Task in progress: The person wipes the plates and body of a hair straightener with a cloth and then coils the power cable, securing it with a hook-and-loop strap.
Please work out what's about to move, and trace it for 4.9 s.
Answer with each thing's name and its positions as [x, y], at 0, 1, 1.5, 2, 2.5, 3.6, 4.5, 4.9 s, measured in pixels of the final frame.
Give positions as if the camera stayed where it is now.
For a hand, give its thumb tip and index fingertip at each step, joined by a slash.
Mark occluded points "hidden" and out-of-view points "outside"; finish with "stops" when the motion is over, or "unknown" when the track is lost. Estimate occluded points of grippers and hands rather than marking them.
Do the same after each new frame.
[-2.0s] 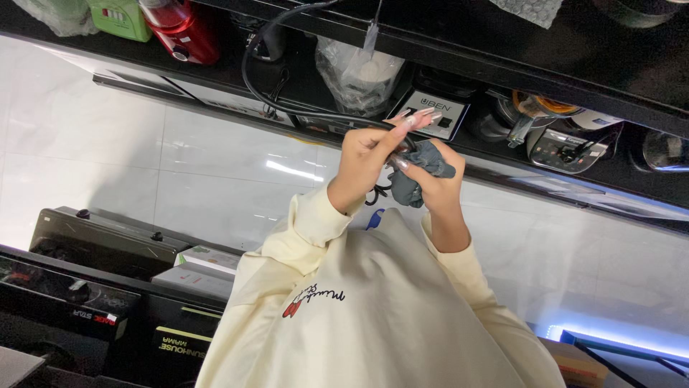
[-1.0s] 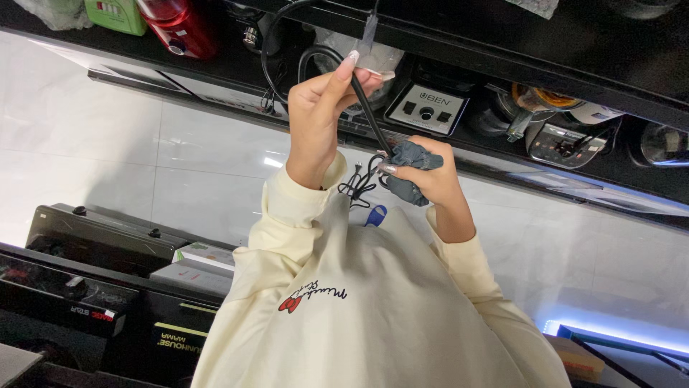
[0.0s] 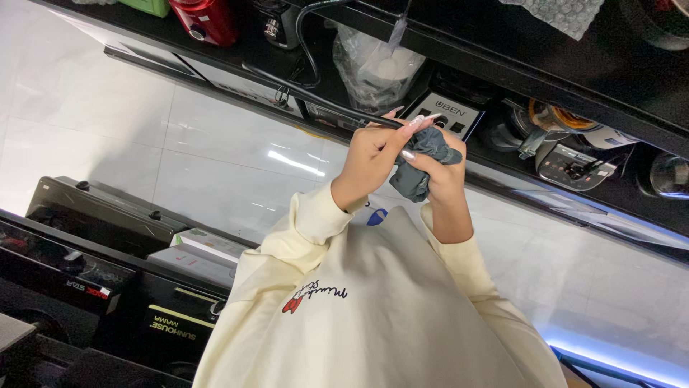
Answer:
dark gray cloth: [422, 160] [401, 161] [405, 164] [421, 151] [411, 164] [410, 161] [404, 159] [407, 166]
black power cable with plug: [350, 114] [356, 95] [335, 87] [374, 82] [344, 80] [352, 129] [359, 80] [314, 86]
left hand: [407, 130]/[422, 131] [381, 114]/[394, 119] [348, 94]/[366, 94] [400, 130]/[412, 124] [352, 90]/[380, 95] [405, 133]/[411, 127] [387, 134]/[396, 125] [325, 98]/[347, 88]
right hand: [413, 157]/[410, 139] [383, 160]/[384, 146] [385, 165]/[391, 151] [400, 150]/[404, 134] [392, 168]/[390, 153] [392, 157]/[394, 135] [387, 159]/[391, 136] [390, 163]/[394, 149]

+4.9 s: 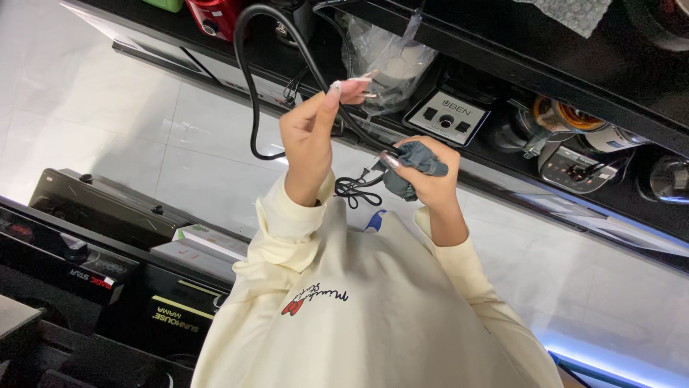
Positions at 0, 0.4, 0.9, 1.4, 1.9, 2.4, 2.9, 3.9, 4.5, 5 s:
dark gray cloth: [412, 167] [422, 159] [412, 164] [410, 169] [407, 169] [402, 174] [403, 168] [406, 171] [396, 166] [414, 170]
black power cable with plug: [323, 84] [349, 130] [352, 118] [350, 97] [361, 78] [334, 96] [386, 76] [405, 79] [357, 79] [370, 85]
left hand: [335, 96]/[357, 87] [401, 140]/[416, 132] [409, 137]/[419, 126] [377, 108]/[395, 99] [387, 117]/[406, 120] [361, 113]/[381, 114] [405, 133]/[412, 124] [404, 130]/[416, 139] [380, 108]/[393, 98] [367, 107]/[408, 131]
right hand: [395, 164]/[400, 150] [409, 154]/[412, 140] [398, 160]/[399, 143] [392, 166]/[393, 152] [387, 167]/[387, 155] [382, 181]/[386, 169] [387, 179]/[387, 151] [401, 182]/[395, 133] [380, 184]/[385, 167] [393, 169]/[401, 154]

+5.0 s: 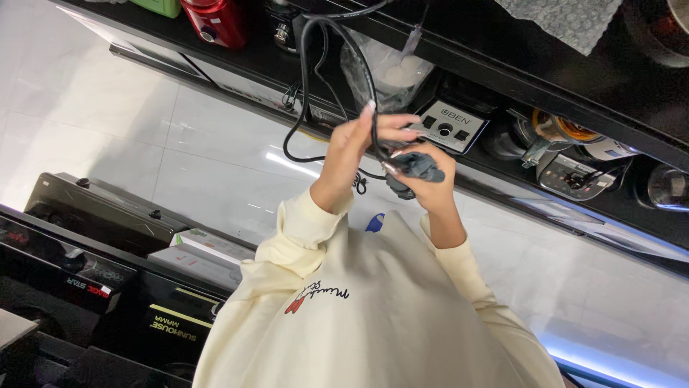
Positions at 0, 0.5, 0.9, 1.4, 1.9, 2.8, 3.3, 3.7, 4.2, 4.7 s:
dark gray cloth: [413, 170] [402, 178] [412, 167] [419, 168] [414, 172] [410, 166] [428, 160] [401, 171] [413, 165] [421, 169]
black power cable with plug: [368, 86] [369, 100] [376, 94] [363, 94] [359, 110] [370, 88] [357, 121] [344, 102] [369, 97] [350, 113]
left hand: [365, 108]/[407, 132] [382, 111]/[400, 107] [407, 133]/[419, 133] [384, 112]/[410, 104] [409, 135]/[431, 118] [390, 125]/[406, 111] [412, 141]/[427, 131] [378, 111]/[410, 103] [407, 130]/[423, 118] [332, 80]/[364, 68]
right hand: [392, 170]/[400, 155] [384, 181]/[387, 166] [393, 171]/[399, 151] [396, 173]/[402, 156] [388, 172]/[394, 157] [389, 171]/[395, 157] [416, 157]/[418, 141] [380, 169]/[384, 150] [391, 165]/[396, 145] [400, 167]/[406, 154]

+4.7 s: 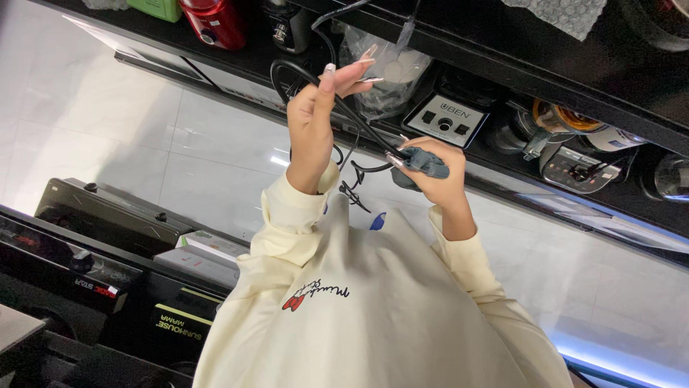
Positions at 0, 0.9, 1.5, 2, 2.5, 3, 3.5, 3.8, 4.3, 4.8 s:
dark gray cloth: [419, 166] [409, 160] [420, 156] [409, 157] [410, 162] [421, 157] [399, 172] [402, 166] [404, 166] [424, 162]
black power cable with plug: [347, 110] [355, 108] [381, 114] [349, 110] [346, 103] [354, 124] [361, 106] [379, 94] [366, 98] [370, 107]
left hand: [326, 77]/[359, 65] [393, 116]/[426, 110] [409, 134]/[420, 121] [337, 89]/[346, 78] [386, 120]/[409, 114] [404, 136]/[424, 125] [382, 113]/[416, 108] [400, 126]/[410, 108] [390, 123]/[398, 131] [399, 124]/[416, 132]
right hand: [398, 164]/[404, 151] [388, 153]/[394, 139] [401, 149]/[411, 132] [389, 154]/[395, 140] [389, 155]/[395, 142] [411, 149]/[414, 137] [383, 165]/[388, 155] [385, 159]/[389, 151] [389, 165]/[388, 154] [404, 161]/[404, 144]

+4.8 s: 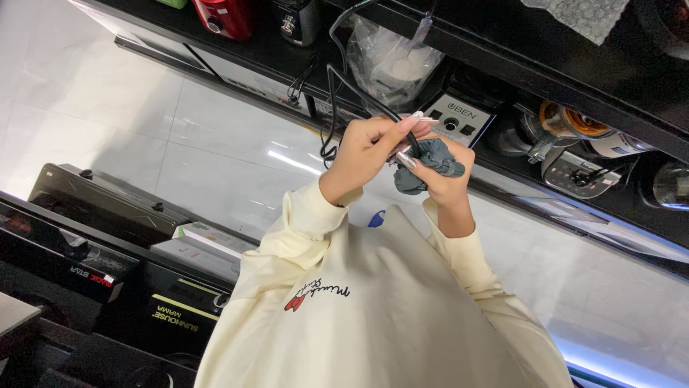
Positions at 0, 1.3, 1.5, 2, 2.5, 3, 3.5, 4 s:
dark gray cloth: [428, 163] [401, 171] [403, 168] [403, 172] [402, 179] [414, 167] [416, 163] [425, 153]
black power cable with plug: [377, 106] [375, 104] [383, 103] [373, 102] [351, 112] [373, 106] [383, 117] [395, 109]
left hand: [407, 123]/[423, 132] [392, 121]/[401, 102] [404, 146]/[411, 122] [388, 130]/[396, 107] [344, 80]/[365, 80] [407, 134]/[423, 136] [416, 152]/[427, 135] [396, 131]/[412, 116]
right hand: [409, 161]/[410, 144] [382, 169]/[383, 156] [385, 164]/[388, 150] [384, 174]/[383, 160] [381, 189]/[375, 174] [397, 171]/[397, 150] [398, 159]/[404, 142] [418, 140]/[419, 128]

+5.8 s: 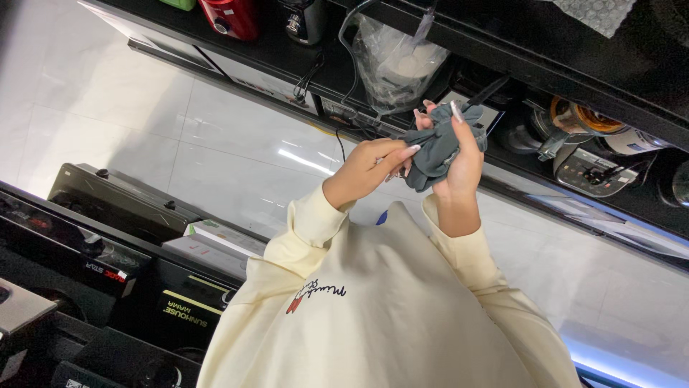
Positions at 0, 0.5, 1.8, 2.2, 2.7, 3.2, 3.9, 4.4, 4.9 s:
dark gray cloth: [441, 144] [438, 145] [445, 147] [437, 150] [430, 155] [423, 153] [426, 157] [420, 154] [456, 143]
black power cable with plug: [396, 136] [413, 139] [421, 149] [412, 155] [407, 128] [394, 129] [394, 124] [377, 147] [400, 150]
left hand: [406, 148]/[405, 168] [411, 148]/[407, 168] [407, 154]/[409, 171] [402, 150]/[401, 157] [404, 157]/[403, 154] [398, 153]/[399, 149] [408, 160]/[404, 162] [397, 171]/[388, 177] [384, 176]/[393, 152]
right hand: [459, 117]/[440, 105] [451, 121]/[419, 114] [467, 124]/[444, 118] [459, 126]/[442, 115] [431, 136]/[421, 125] [424, 131]/[415, 122] [435, 132]/[421, 122] [428, 137]/[414, 128] [473, 121]/[460, 107]

